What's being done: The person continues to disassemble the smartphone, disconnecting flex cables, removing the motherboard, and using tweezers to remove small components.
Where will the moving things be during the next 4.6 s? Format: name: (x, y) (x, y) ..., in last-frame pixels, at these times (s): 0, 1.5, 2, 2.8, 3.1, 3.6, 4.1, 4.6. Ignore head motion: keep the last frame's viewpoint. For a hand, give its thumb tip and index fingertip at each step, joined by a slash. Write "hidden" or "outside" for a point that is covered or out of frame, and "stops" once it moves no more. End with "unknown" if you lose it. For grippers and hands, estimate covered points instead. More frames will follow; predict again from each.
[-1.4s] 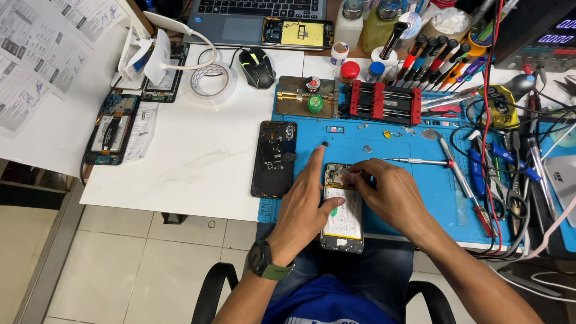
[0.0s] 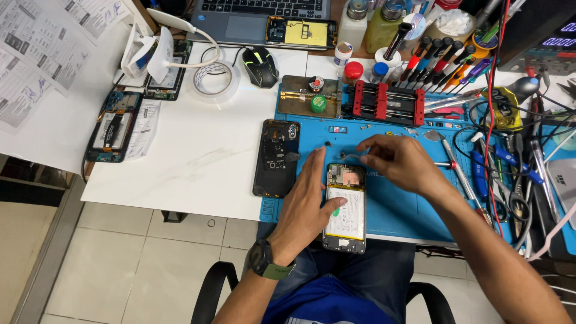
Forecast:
black curved tweezers: (358, 153) (347, 186) (348, 188) (352, 192) hidden hidden hidden (371, 167)
small black camera module: (343, 155) (339, 143) stops
left hand: (347, 196)/(323, 147) (344, 201)/(327, 170) (344, 201)/(328, 170) (343, 201)/(327, 171) (336, 201)/(327, 170) (335, 202)/(328, 169) (344, 200)/(329, 170) (325, 156)/(329, 151)
right hand: (365, 159)/(359, 153) (353, 193)/(346, 181) (348, 191)/(344, 184) (349, 191)/(344, 184) (348, 193)/(342, 192) (350, 197)/(344, 197) (358, 188)/(350, 185) (361, 169)/(359, 173)

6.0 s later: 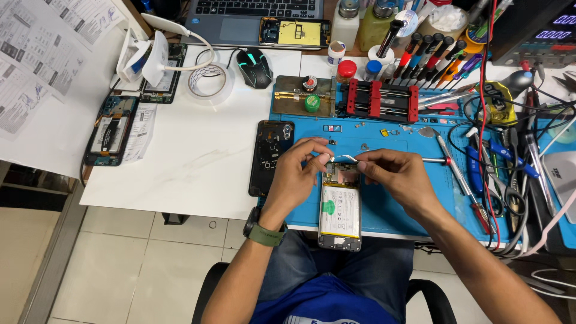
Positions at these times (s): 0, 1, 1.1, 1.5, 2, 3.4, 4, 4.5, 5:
black curved tweezers: (356, 160) (375, 140) (382, 138) (370, 180) (372, 174) (344, 176) (343, 178) (346, 180) (338, 183)
tiny camera module: (332, 159) (341, 144) stops
left hand: (325, 152)/(331, 157) (321, 182)/(319, 164) (322, 185)/(320, 166) (333, 188)/(328, 168) (333, 186)/(329, 168) (334, 188)/(328, 171) (335, 191)/(328, 172) (334, 190)/(328, 173) (331, 194)/(329, 170)
right hand: (360, 167)/(357, 160) (368, 141)/(363, 134) (377, 139)/(371, 131) (363, 182)/(359, 173) (367, 176)/(360, 169) (347, 184)/(347, 169) (345, 182)/(345, 171) (352, 184)/(348, 170) (352, 170)/(347, 174)

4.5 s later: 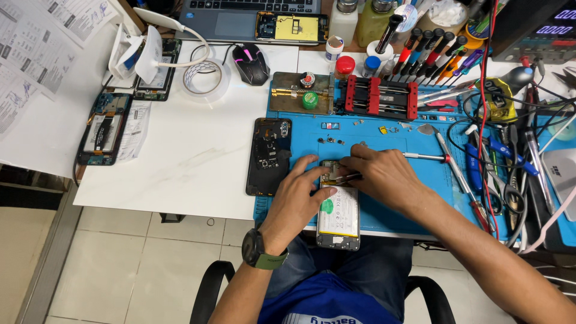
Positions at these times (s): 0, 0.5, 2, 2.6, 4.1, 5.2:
black curved tweezers: (346, 177) (337, 181) (361, 130) (396, 174) (385, 175) (399, 177)
left hand: (333, 188)/(328, 170) (330, 192)/(328, 168) (331, 195)/(327, 171) (330, 193)/(327, 172) (331, 183)/(329, 171) (334, 162)/(333, 141)
right hand: (352, 181)/(348, 168) (352, 167)/(347, 171) (358, 139)/(362, 140) (387, 178)/(385, 163) (379, 176)/(376, 171) (391, 174)/(387, 170)

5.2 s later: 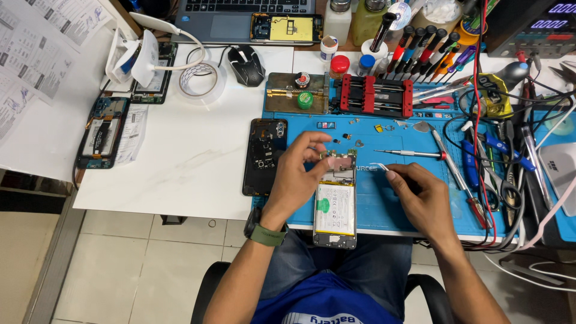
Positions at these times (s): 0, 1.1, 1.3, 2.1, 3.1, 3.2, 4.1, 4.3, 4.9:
opened smartphone with white battery: (336, 204) (338, 205) (339, 204) (321, 242) (327, 201) (328, 201) (335, 203) stops
phone motherboard with copper shield: (337, 162) (376, 146) (366, 143) (307, 159) (315, 161) stops
black curved tweezers: (396, 175) (440, 201) stops
silver precision screwdriver with red cap: (412, 153) (412, 153) (412, 153) (412, 153) (412, 153) (412, 153) (405, 175) (407, 177) (391, 191)
left hand: (330, 161)/(329, 140) (358, 224)/(326, 187) (365, 231)/(332, 176) (322, 257)/(318, 216) (313, 210)/(295, 202) (314, 212)/(284, 205) (386, 283)/(385, 227) (387, 284)/(385, 227) (371, 264)/(391, 239)
right hand: (388, 172)/(384, 168) (388, 151)/(390, 155) (379, 147)/(383, 150) (318, 157)/(316, 144) (427, 161)/(422, 145) (423, 156)/(417, 144) (401, 174)/(400, 170) (401, 173)/(399, 170) (371, 170)/(377, 168)

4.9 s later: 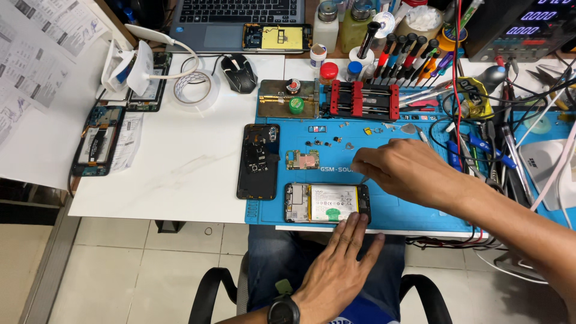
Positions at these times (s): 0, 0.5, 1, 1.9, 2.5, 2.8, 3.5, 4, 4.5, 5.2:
silver precision screwdriver with red cap: (367, 177) (365, 173) (372, 164) (345, 143) (391, 140) (393, 174) (387, 177) (388, 177) (388, 176) (393, 176)
left hand: (363, 261)/(382, 234) (375, 274)/(381, 231) (374, 268)/(376, 235) (333, 155)/(327, 155) (327, 150)/(331, 148) (329, 151)/(335, 147) (338, 136)/(353, 132) (347, 138)/(346, 146) (361, 136)/(365, 135) (403, 127)/(417, 119)
right hand: (360, 168)/(365, 167) (372, 175)/(358, 164) (369, 181)/(360, 160) (352, 140)/(349, 143) (399, 136)/(397, 139) (391, 168)/(389, 169) (382, 169)/(385, 171) (384, 167)/(387, 170) (386, 166)/(387, 169) (388, 173)/(388, 172)

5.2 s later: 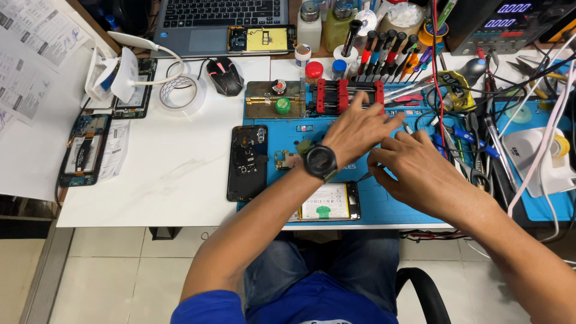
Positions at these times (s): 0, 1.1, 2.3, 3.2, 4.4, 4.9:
silver precision screwdriver with red cap: (369, 174) (364, 171) (367, 181) (359, 186) (364, 181) (362, 180)
left hand: (387, 124)/(400, 116) (340, 188)/(345, 184) (330, 143)/(336, 153) (346, 203)/(345, 191) stops
right hand: (373, 171)/(373, 170) (365, 176)/(352, 159) (369, 175)/(374, 185) (356, 179)/(350, 172) (371, 184)/(356, 176) (363, 184)/(359, 178)

